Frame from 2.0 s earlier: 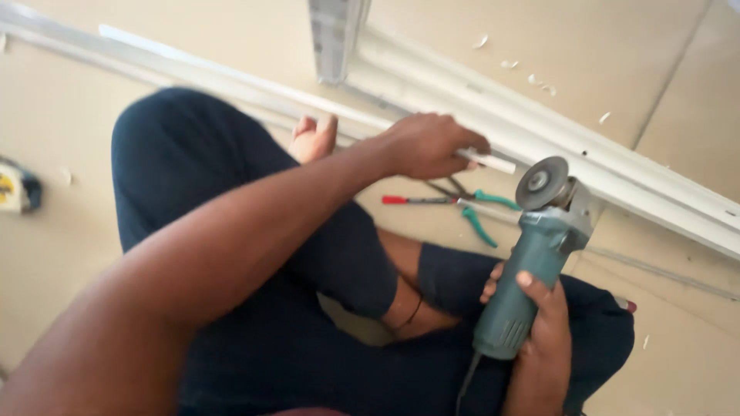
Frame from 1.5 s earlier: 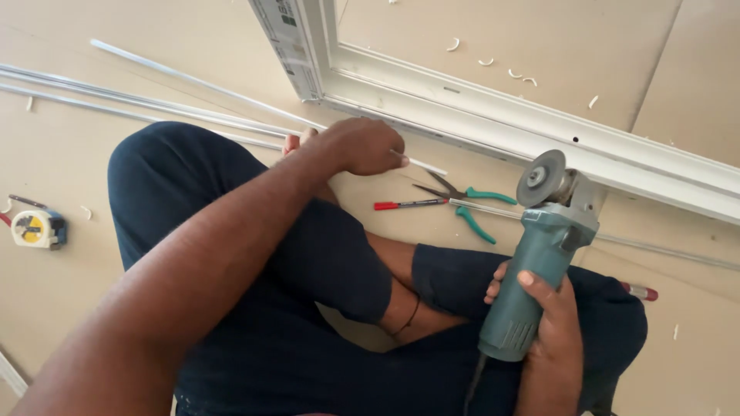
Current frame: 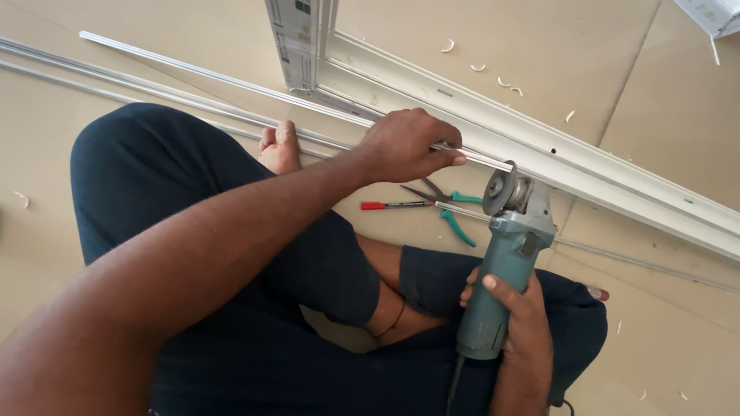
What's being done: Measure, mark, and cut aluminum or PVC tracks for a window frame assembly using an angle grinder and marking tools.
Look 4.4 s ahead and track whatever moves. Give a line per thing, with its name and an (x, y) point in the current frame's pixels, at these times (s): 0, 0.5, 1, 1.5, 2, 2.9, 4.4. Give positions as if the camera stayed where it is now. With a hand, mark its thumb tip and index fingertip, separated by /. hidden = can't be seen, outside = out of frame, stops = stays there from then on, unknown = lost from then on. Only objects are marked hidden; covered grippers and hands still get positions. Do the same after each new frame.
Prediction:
teal angle grinder: (506, 260) (505, 259) (505, 258) (506, 258) (505, 258) (507, 259) (573, 259)
shorter aluminum track strip: (295, 102) (293, 100) (293, 100) (291, 100) (292, 99) (294, 97) (171, 73)
long aluminum track strip: (659, 268) (659, 268) (659, 268) (659, 268) (659, 268) (659, 268) (490, 86)
left hand: (463, 160)/(453, 150) (463, 161)/(452, 150) (463, 160)/(452, 149) (464, 160)/(451, 150) (466, 161)/(450, 149) (469, 158)/(453, 146) outside
right hand: (489, 279)/(488, 265) (488, 278)/(484, 268) (488, 278)/(483, 269) (488, 278)/(482, 268) (488, 278)/(481, 268) (489, 276)/(481, 269) (554, 271)/(541, 242)

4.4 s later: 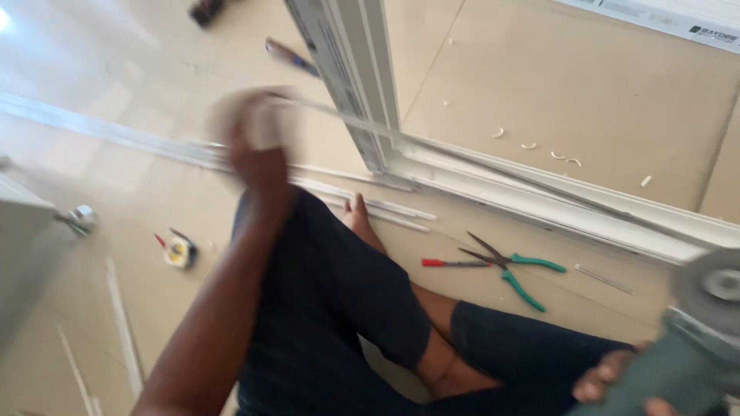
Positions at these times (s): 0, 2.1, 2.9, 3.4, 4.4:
teal angle grinder: (682, 352) outside (627, 360) (561, 327) (543, 304)
long aluminum track strip: (462, 158) hidden (217, 210) (259, 179) (284, 174)
right hand: (653, 364)/(637, 329) outside/(661, 389) (611, 386)/(604, 347) (541, 341)/(549, 325) (520, 317)/(534, 299)

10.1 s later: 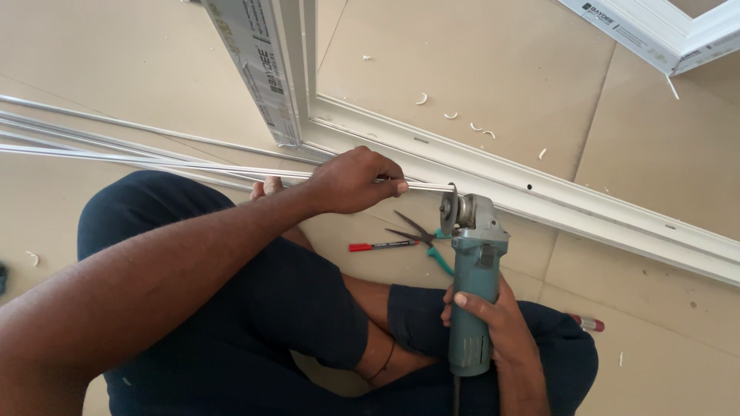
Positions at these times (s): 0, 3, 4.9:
teal angle grinder: (474, 281) (639, 408) (625, 399)
right hand: (459, 295)/(462, 272) outside/(622, 373) outside/(614, 369)

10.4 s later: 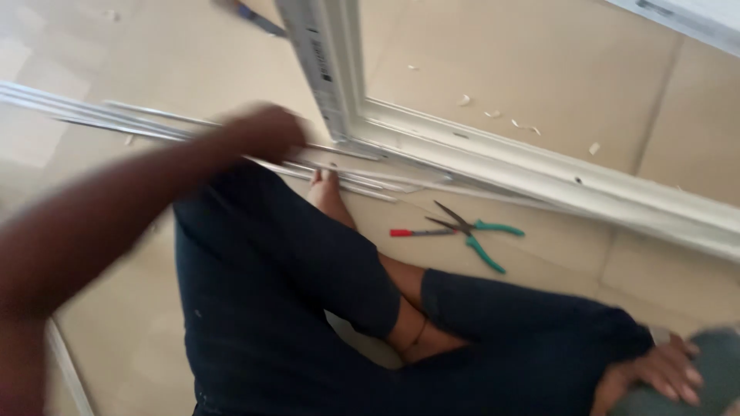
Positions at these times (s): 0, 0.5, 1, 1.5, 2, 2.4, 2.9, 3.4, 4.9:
teal angle grinder: (694, 379) (708, 371) (711, 368) (720, 382) (698, 383) (673, 355) (548, 242) (530, 255) (528, 254)
long aluminum track strip: (451, 188) (417, 206) (386, 223) (383, 219) (198, 172) (189, 168) (228, 147) (267, 146) (268, 152)
right hand: (678, 367)/(662, 339) (733, 410)/(692, 356) (725, 410)/(681, 352) outside/(688, 361) outside/(676, 367) (673, 383)/(646, 342) (528, 256)/(537, 241) (512, 266)/(517, 251) (510, 269)/(517, 252)

